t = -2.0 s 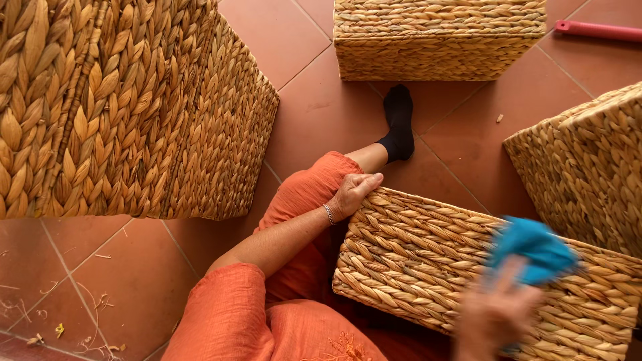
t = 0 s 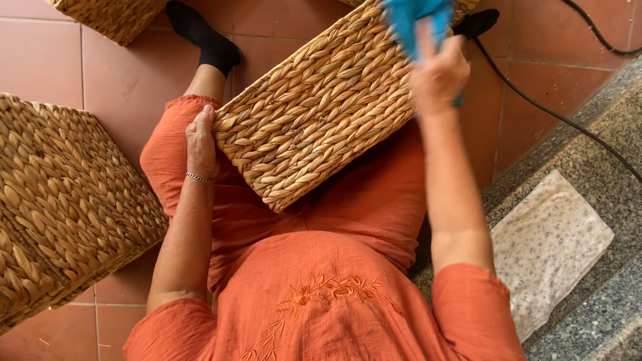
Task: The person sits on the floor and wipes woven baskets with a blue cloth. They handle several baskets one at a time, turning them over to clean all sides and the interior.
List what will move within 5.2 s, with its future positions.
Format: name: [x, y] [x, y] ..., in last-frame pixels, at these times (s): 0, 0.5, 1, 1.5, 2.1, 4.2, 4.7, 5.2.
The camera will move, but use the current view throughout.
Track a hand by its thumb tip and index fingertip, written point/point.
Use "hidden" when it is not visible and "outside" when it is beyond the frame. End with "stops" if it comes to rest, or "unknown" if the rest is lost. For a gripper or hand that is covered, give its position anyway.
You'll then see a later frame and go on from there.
blue cloth: [416, 22] [275, 161] [488, 77] [443, 107] [398, 52] hidden hidden [261, 4]
woven rectangular basket: [326, 100] [344, 76] [341, 95] [334, 82] [246, 38] hidden hidden hidden
left hand: [206, 107]/[218, 118] [200, 86]/[213, 85] [264, 182]/[264, 169] [271, 177]/[275, 168] [223, 169]/[209, 157] outside outside unknown
right hand: [417, 35]/[431, 42] [301, 175]/[279, 164] [494, 74]/[492, 65] [433, 67]/[435, 54] [381, 30]/[375, 15] unknown

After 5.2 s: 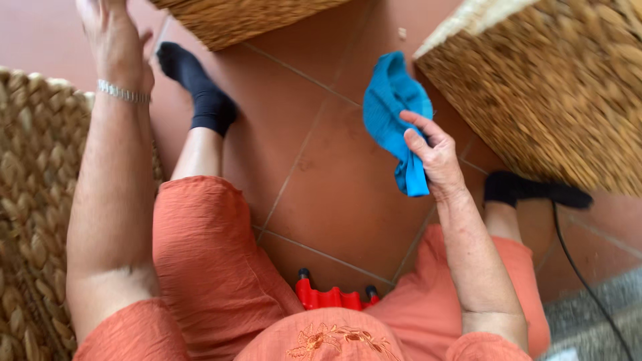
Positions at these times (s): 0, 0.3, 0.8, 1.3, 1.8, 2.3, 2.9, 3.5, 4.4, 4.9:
blue cloth: [396, 115] [526, 186] outside outside [632, 288] [636, 270] [578, 244] [515, 244] [422, 279] [405, 278]
woven rectangular basket: [582, 90] [582, 90] [571, 83] [609, 97] [468, 183] [420, 253] [422, 210] [413, 223] [448, 255] [448, 255]
right hand: [409, 132]/[408, 116] [524, 225]/[546, 210] outside outside [623, 294]/[640, 267] [628, 272]/[626, 251] [530, 256]/[558, 233] [583, 262]/[539, 220] [434, 332]/[482, 300] [402, 304]/[438, 276]

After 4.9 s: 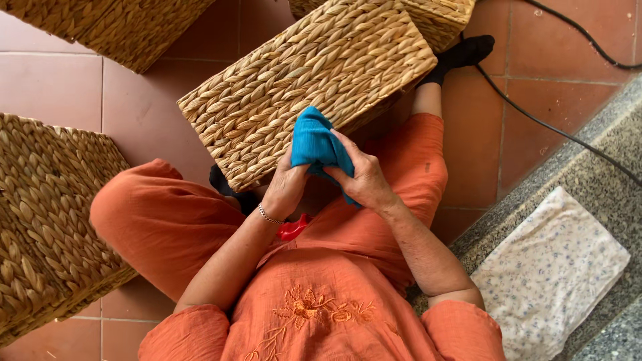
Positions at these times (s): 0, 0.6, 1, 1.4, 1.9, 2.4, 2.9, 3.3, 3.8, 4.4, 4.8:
blue cloth: [321, 145] [385, 39] [250, 98] [385, 6] [236, 141] [363, 74] [323, 130] [315, 137] [316, 135] [354, 84] [245, 151]
woven rectangular basket: [306, 88] [302, 93] [315, 87] [308, 86] [320, 88] [314, 91] [327, 87] [327, 92] [328, 92] [307, 97] [313, 102]
left hand: [311, 152]/[315, 135] [223, 139]/[205, 134] [222, 152]/[216, 138] [229, 151]/[213, 136] [223, 161]/[220, 147] [219, 154]/[203, 139] [318, 72]/[318, 70] [322, 79]/[326, 73] [322, 74]/[326, 70] [232, 148]/[209, 127] [214, 169]/[220, 160]
right hand: [327, 168]/[337, 125] [380, 67]/[408, 26] [287, 106]/[276, 88] [397, 15]/outside [258, 147]/[245, 132] [388, 94]/[378, 69] [337, 147]/[330, 121] [327, 146]/[322, 129] [324, 146]/[322, 126] [354, 104]/[361, 84] [271, 159]/[265, 141]

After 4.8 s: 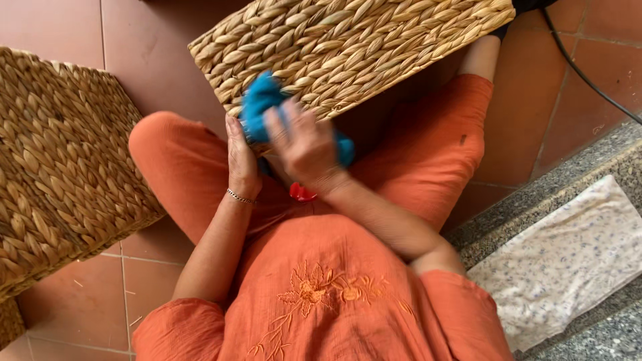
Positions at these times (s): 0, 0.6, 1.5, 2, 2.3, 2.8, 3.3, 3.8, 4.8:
blue cloth: [266, 108] [461, 0] [261, 120] outside [231, 65] outside [235, 98] [400, 1] [275, 147]
woven rectangular basket: [346, 50] [337, 56] [349, 46] [339, 55] [363, 36] [350, 38] [358, 38] [346, 49] [329, 51]
left hand: [229, 123]/[235, 112] [243, 118]/[238, 103] [236, 126]/[239, 109] [246, 116]/[238, 101] [292, 146]/[250, 104] [299, 141]/[248, 103] [290, 149]/[258, 115] [290, 148]/[244, 113] [278, 150]/[242, 112]
right hand: [295, 120]/[289, 97] [451, 14]/outside [287, 137]/[276, 114] outside [259, 81]/[242, 54] outside [264, 116]/[251, 91] [425, 29]/outside [297, 152]/[285, 131]

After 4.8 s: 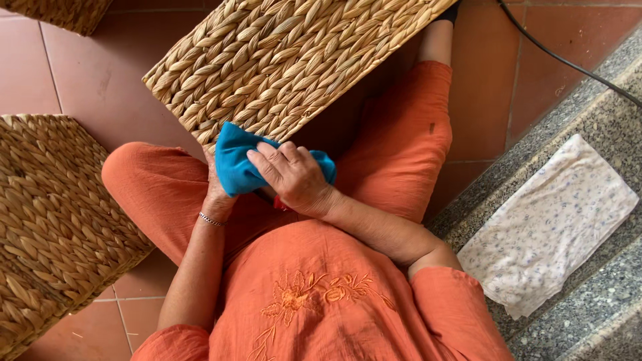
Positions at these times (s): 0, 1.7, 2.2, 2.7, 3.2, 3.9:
blue cloth: [246, 160] hidden [452, 20] [462, 14] [428, 31] [261, 146]
woven rectangular basket: [286, 55] [294, 49] [291, 67] [300, 80] [279, 60] [293, 69]
left hand: [255, 162]/[210, 130] [168, 83]/[151, 76] [192, 140]/[132, 113] [190, 132]/[190, 122] [226, 139]/[191, 117] [221, 141]/[228, 133]

